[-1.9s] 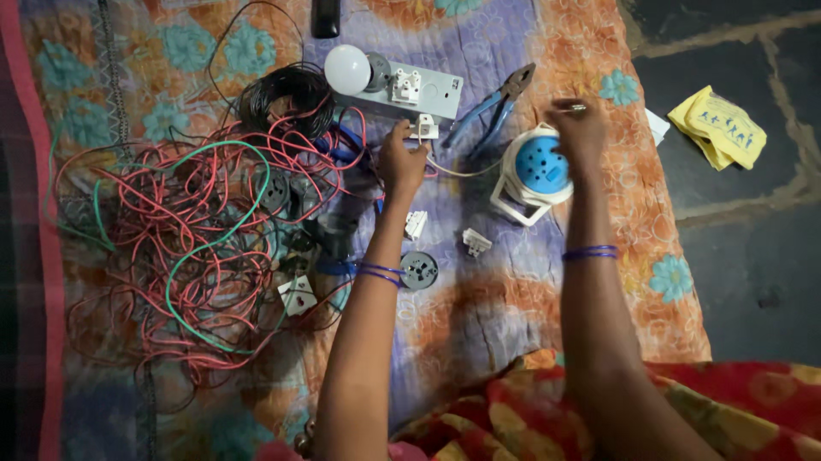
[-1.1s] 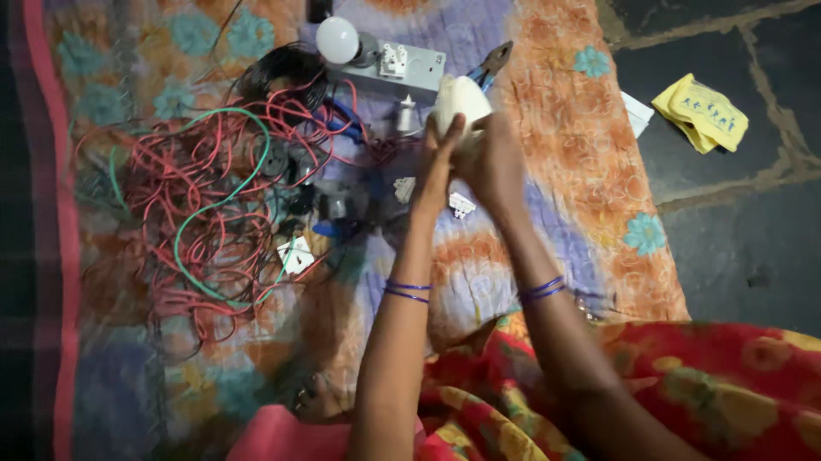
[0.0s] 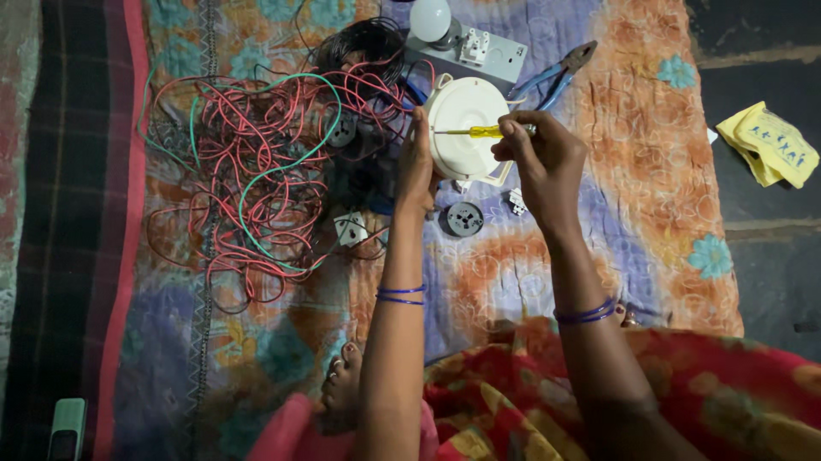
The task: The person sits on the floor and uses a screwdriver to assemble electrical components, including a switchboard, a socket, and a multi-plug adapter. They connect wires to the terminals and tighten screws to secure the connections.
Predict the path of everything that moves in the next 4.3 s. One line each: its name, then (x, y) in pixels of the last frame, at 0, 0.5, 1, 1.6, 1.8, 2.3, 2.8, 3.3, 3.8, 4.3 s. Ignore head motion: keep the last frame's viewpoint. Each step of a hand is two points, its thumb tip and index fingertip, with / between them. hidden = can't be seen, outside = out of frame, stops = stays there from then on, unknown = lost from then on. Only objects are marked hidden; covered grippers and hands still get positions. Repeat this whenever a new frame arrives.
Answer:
white and blue extension cord reel: (468, 127) (472, 126) (476, 125) (475, 118) (474, 118) (453, 123) (452, 118) (457, 119) (461, 117) (453, 117)
yellow tester screwdriver: (484, 131) (486, 128) (489, 127) (476, 133) (474, 133) (446, 138) (452, 124) (462, 126) (464, 126) (450, 128)
left hand: (416, 113)/(437, 104) (418, 112)/(436, 104) (426, 115)/(437, 107) (425, 104)/(440, 100) (424, 105)/(433, 97) (412, 94)/(427, 93) (416, 92)/(432, 86) stops
right hand: (509, 122)/(506, 119) (509, 117)/(507, 117) (511, 116)/(510, 115) (491, 133)/(496, 129) (486, 136)/(492, 131) (458, 157)/(457, 147) (462, 138)/(452, 118) (471, 127)/(475, 121) (469, 125)/(477, 127) (456, 137)/(455, 123)

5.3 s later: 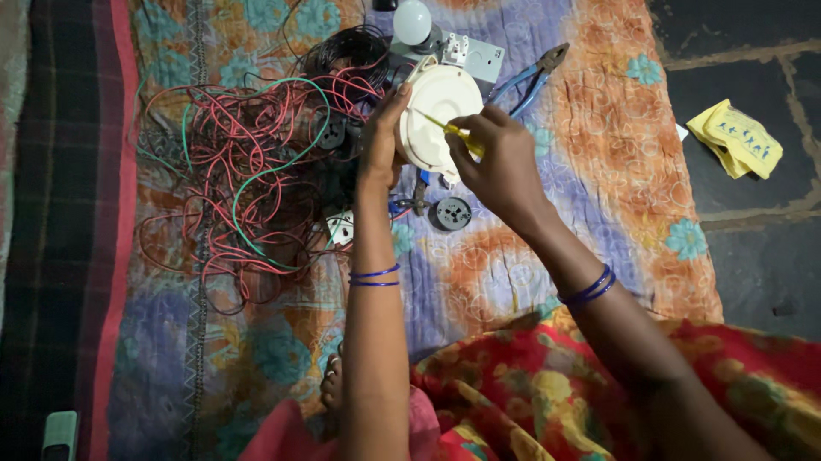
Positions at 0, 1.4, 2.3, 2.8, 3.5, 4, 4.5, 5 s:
white and blue extension cord reel: (441, 117) (444, 117) (446, 114) (453, 118) (455, 114) (452, 116) (457, 119) (473, 102)
yellow tester screwdriver: (453, 131) (438, 121) (449, 127) (459, 129) (460, 129) (478, 122) (488, 114) (526, 134)
left hand: (402, 88)/(418, 80) (411, 87)/(428, 80) (414, 90)/(424, 80) (418, 90)/(431, 82) (415, 84)/(431, 73) (412, 88)/(421, 75) (418, 96)/(428, 85) (481, 131)/(459, 81)
right hand: (450, 139)/(453, 124) (448, 132)/(436, 119) (451, 131)/(447, 121) (450, 133)/(458, 125) (445, 134)/(460, 129) (470, 126)/(479, 110) (463, 127)/(470, 116) (505, 127)/(497, 112)

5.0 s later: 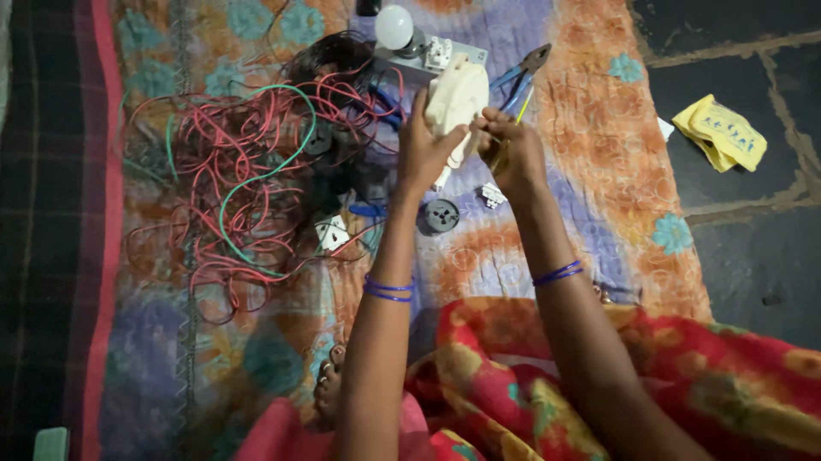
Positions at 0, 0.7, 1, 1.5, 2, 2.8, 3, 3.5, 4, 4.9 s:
white and blue extension cord reel: (457, 100) (458, 89) (481, 90) (446, 100) (448, 98) (452, 97) (453, 97) (454, 94) (455, 91) (455, 88)
yellow tester screwdriver: (511, 131) (527, 153) (529, 149) (478, 122) (468, 118) (472, 114) stops
left hand: (466, 128)/(442, 78) (478, 122)/(493, 80) (472, 124)/(472, 72) (444, 121)/(423, 79) (447, 118)/(426, 73) (454, 118)/(433, 69) (456, 120)/(436, 70) (457, 118)/(434, 63) (457, 113)/(431, 59) (455, 110)/(429, 54)
right hand: (490, 124)/(482, 109) (515, 147)/(494, 127) (516, 143)/(499, 131) (479, 133)/(473, 112) (468, 128)/(462, 107) (472, 126)/(465, 104) (467, 118)/(466, 102) (478, 115)/(470, 97) (467, 117)/(482, 104) (470, 112)/(477, 103)

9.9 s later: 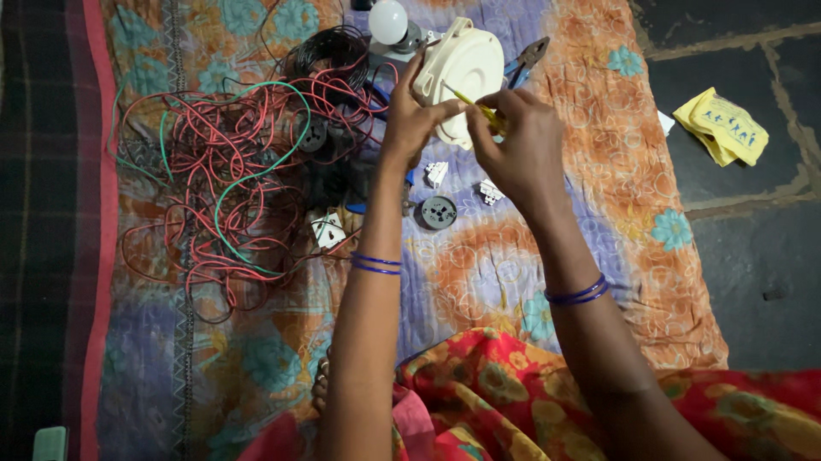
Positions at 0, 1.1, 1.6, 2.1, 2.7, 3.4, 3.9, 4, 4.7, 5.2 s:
yellow tester screwdriver: (481, 110) (523, 90) (514, 99) (490, 110) stops
left hand: (462, 105)/(438, 47) (467, 105)/(439, 41) (477, 113)/(455, 54) (465, 109)/(448, 59) (469, 110)/(449, 61) (472, 110)/(446, 57) (471, 107)/(443, 52) (471, 106)/(444, 51) (467, 104)/(440, 51) (466, 104)/(437, 50)
right hand: (469, 111)/(483, 105) (513, 108)/(507, 103) (518, 99)/(498, 96) (484, 110)/(488, 99) (483, 102)/(488, 99) (485, 109)/(498, 108) (484, 105)/(492, 101) (485, 108)/(491, 98) (474, 118)/(490, 100) (480, 117)/(493, 97)

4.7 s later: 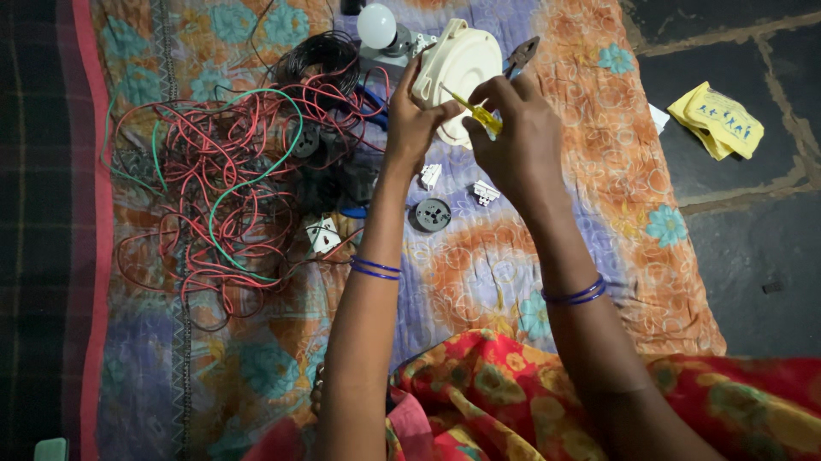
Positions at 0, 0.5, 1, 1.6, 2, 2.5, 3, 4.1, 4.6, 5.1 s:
right hand: (466, 121)/(481, 101) (472, 120)/(485, 99) (472, 118)/(486, 95) (477, 118)/(487, 99) (476, 115)/(487, 98) (474, 108)/(486, 98) (478, 108)/(492, 97) (483, 114)/(492, 94) stops

